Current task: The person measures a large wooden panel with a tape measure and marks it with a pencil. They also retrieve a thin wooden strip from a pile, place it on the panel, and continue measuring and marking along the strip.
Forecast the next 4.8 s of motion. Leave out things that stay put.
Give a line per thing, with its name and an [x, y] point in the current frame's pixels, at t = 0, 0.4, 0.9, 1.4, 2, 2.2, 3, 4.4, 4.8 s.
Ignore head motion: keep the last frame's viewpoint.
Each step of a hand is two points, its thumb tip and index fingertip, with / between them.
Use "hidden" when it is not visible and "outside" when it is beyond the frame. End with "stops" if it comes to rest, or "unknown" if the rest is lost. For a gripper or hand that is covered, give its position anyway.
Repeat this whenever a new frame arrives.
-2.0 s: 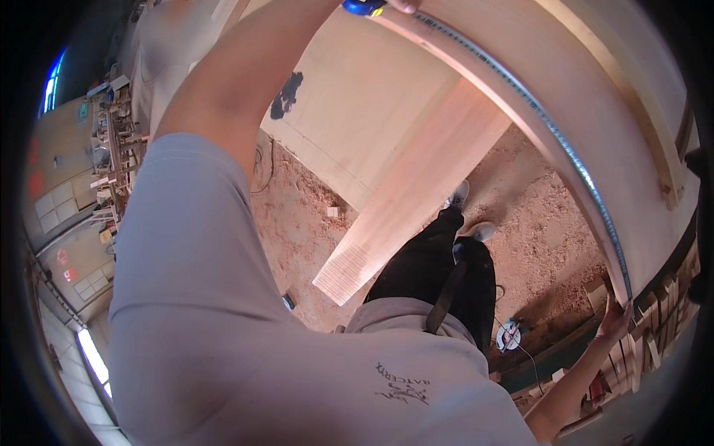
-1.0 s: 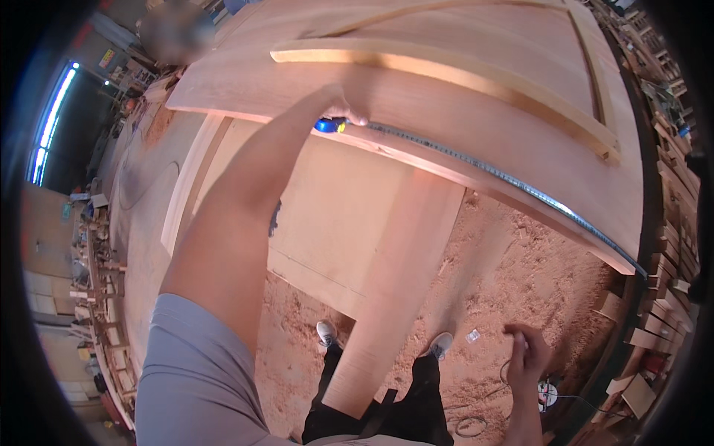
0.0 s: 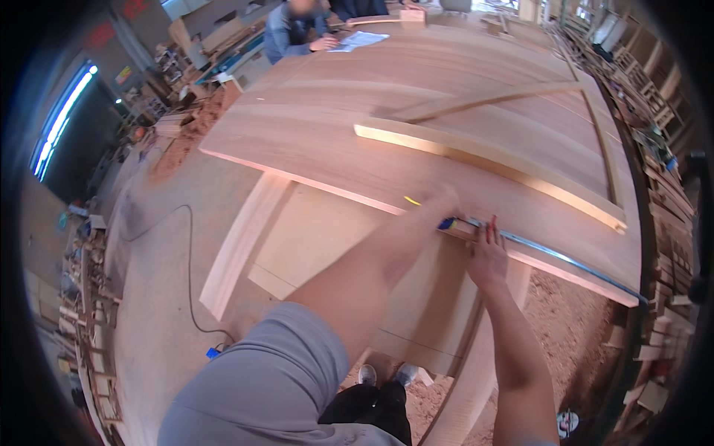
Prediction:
blue and yellow tape measure: [448, 223] [341, 184] [248, 169] [249, 171] [250, 168] [252, 173] [256, 174] [271, 170] [269, 170]
red and black pencil: [494, 226] [497, 229] [515, 238] [510, 236] [515, 239] [517, 238] hidden [301, 160] [301, 159]
left hand: [455, 219]/[435, 202] [367, 185]/[347, 181] [266, 166]/[253, 163] [267, 166]/[257, 163] [268, 165]/[267, 159] [270, 169]/[265, 162] [269, 168]/[265, 162] [278, 164]/[274, 158] [274, 166]/[274, 157]
right hand: [468, 245]/[482, 224] [479, 248]/[488, 227] [496, 257]/[499, 238] [495, 257]/[493, 233] [496, 255]/[499, 238] [499, 257]/[501, 238] [310, 202]/[305, 178] [288, 175]/[294, 169] [288, 176]/[295, 170]

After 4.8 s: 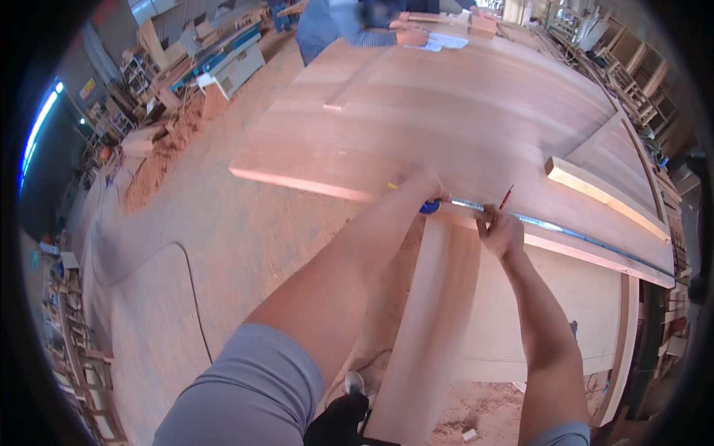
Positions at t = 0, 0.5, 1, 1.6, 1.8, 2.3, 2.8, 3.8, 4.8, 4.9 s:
blue and yellow tape measure: [430, 206] [399, 199] [230, 170] [233, 177] stops
red and black pencil: [505, 198] [515, 206] [521, 213] [524, 218] [523, 218] [522, 209] [319, 179] [330, 171] stops
left hand: [451, 203]/[430, 185] [425, 189]/[411, 176] [254, 166]/[238, 162] [254, 173]/[238, 168] [255, 174]/[241, 169] [258, 172]/[249, 168] [255, 172]/[250, 166] [249, 167]/[235, 168] [248, 170]/[244, 172] [248, 169]/[243, 171]
right hand: [481, 220]/[486, 210] [492, 222]/[495, 215] [501, 227]/[503, 218] [504, 233]/[505, 223] [503, 233]/[504, 222] [499, 228]/[503, 210] [301, 198]/[307, 177] [316, 190]/[314, 176] stops

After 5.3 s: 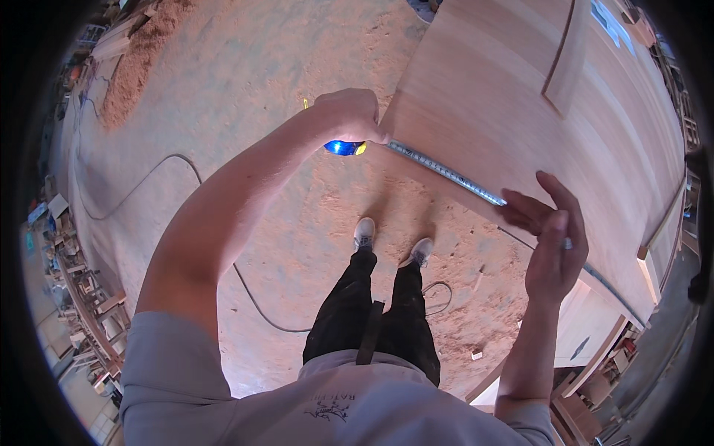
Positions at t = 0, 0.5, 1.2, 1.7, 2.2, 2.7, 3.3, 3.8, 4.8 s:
red and black pencil: [516, 200] [453, 157] [460, 162] stops
right hand: [557, 215]/[539, 176] [451, 139]/[438, 142] [437, 151]/[436, 151] stops

